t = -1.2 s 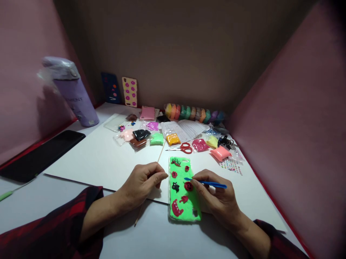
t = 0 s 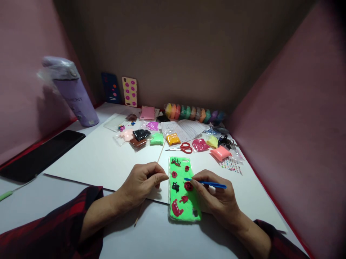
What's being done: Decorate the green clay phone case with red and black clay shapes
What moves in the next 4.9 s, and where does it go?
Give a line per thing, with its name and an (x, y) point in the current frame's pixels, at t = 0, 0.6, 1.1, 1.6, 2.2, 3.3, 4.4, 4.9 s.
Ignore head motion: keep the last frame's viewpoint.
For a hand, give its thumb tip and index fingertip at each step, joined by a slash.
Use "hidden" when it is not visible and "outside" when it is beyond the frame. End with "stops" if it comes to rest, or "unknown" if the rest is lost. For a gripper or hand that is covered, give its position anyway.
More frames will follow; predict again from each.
blue sculpting tool: (206, 183) (206, 183) (206, 183) (206, 183) (206, 183) (199, 174) stops
tiny red clay strip: hidden (165, 174) (165, 173) (166, 173) hidden (169, 175) (189, 166) (187, 167)
left hand: (166, 174)/(165, 180) (165, 171)/(159, 186) (167, 175)/(163, 183) (165, 173)/(159, 189) (163, 167)/(156, 181) (169, 172)/(165, 180) (189, 161)/(182, 182) (179, 151)/(179, 164)
right hand: (193, 182)/(192, 185) (193, 183)/(192, 185) (193, 183)/(192, 185) (194, 182)/(192, 184) (194, 183)/(193, 185) (206, 171)/(198, 163) (193, 175)/(190, 168) (194, 172)/(190, 171)

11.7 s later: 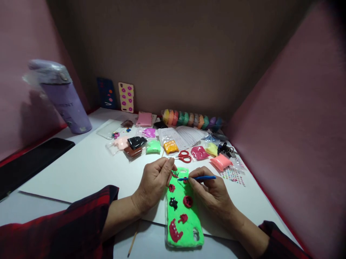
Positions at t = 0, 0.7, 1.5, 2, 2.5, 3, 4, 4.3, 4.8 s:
blue sculpting tool: (197, 178) (198, 177) (198, 179) (197, 180) (201, 180) (203, 178) (208, 174) stops
left hand: (175, 159)/(176, 173) (174, 159)/(175, 174) (174, 160)/(176, 174) (174, 159)/(176, 174) (175, 161)/(175, 174) (175, 172)/(177, 176) (187, 179)/(182, 180) (188, 180)/(182, 180) (185, 177)/(181, 176)
right hand: (191, 179)/(191, 182) (191, 178)/(191, 182) (191, 180)/(192, 183) (191, 181)/(190, 184) (194, 180)/(194, 184) (195, 177)/(196, 182) (200, 172)/(201, 177) stops

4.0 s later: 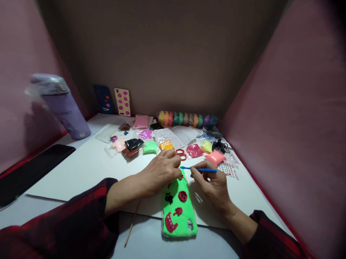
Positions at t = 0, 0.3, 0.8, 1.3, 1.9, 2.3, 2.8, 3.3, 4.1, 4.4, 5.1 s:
left hand: (181, 176)/(177, 176) (182, 177)/(177, 176) (180, 174)/(176, 174) (178, 161)/(181, 166) (165, 153)/(167, 153) (158, 158)/(153, 167) (157, 160)/(155, 164) (162, 165)/(157, 169) (163, 166)/(160, 170) stops

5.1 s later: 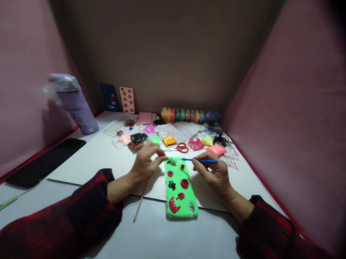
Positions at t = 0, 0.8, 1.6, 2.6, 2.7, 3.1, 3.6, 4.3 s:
blue sculpting tool: (200, 160) (200, 161) (200, 160) (206, 155) (205, 155) (195, 164) (192, 162) (192, 162)
right hand: (194, 160)/(195, 163) (193, 161)/(195, 163) (193, 161)/(195, 163) (201, 154)/(201, 156) (200, 155)/(200, 157) (199, 165)/(192, 163) (199, 163)/(192, 164) (199, 162)/(192, 161)

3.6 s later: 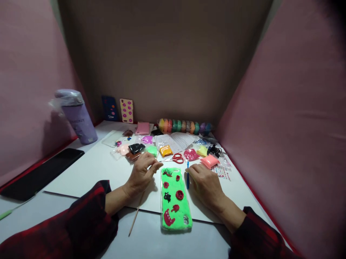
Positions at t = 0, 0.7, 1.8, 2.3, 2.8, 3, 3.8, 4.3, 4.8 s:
clear plastic bag of white clay: hidden hidden (200, 137) (210, 131) (190, 152) (187, 152) (186, 166) (182, 175) (182, 175)
left hand: (161, 162)/(157, 172) (162, 165)/(157, 170) (162, 164)/(157, 169) (155, 161)/(160, 159) (178, 175)/(185, 172) (176, 172)/(183, 167) (175, 174)/(180, 169) (181, 176)/(179, 171) (179, 175)/(180, 181)
right hand: (194, 174)/(188, 175) (194, 174)/(187, 172) (202, 130)/(205, 130) (222, 122)/(222, 125) (202, 150)/(204, 152) (200, 155)/(202, 155) (187, 171)/(186, 169) (184, 178)/(186, 187) (187, 173)/(185, 174)

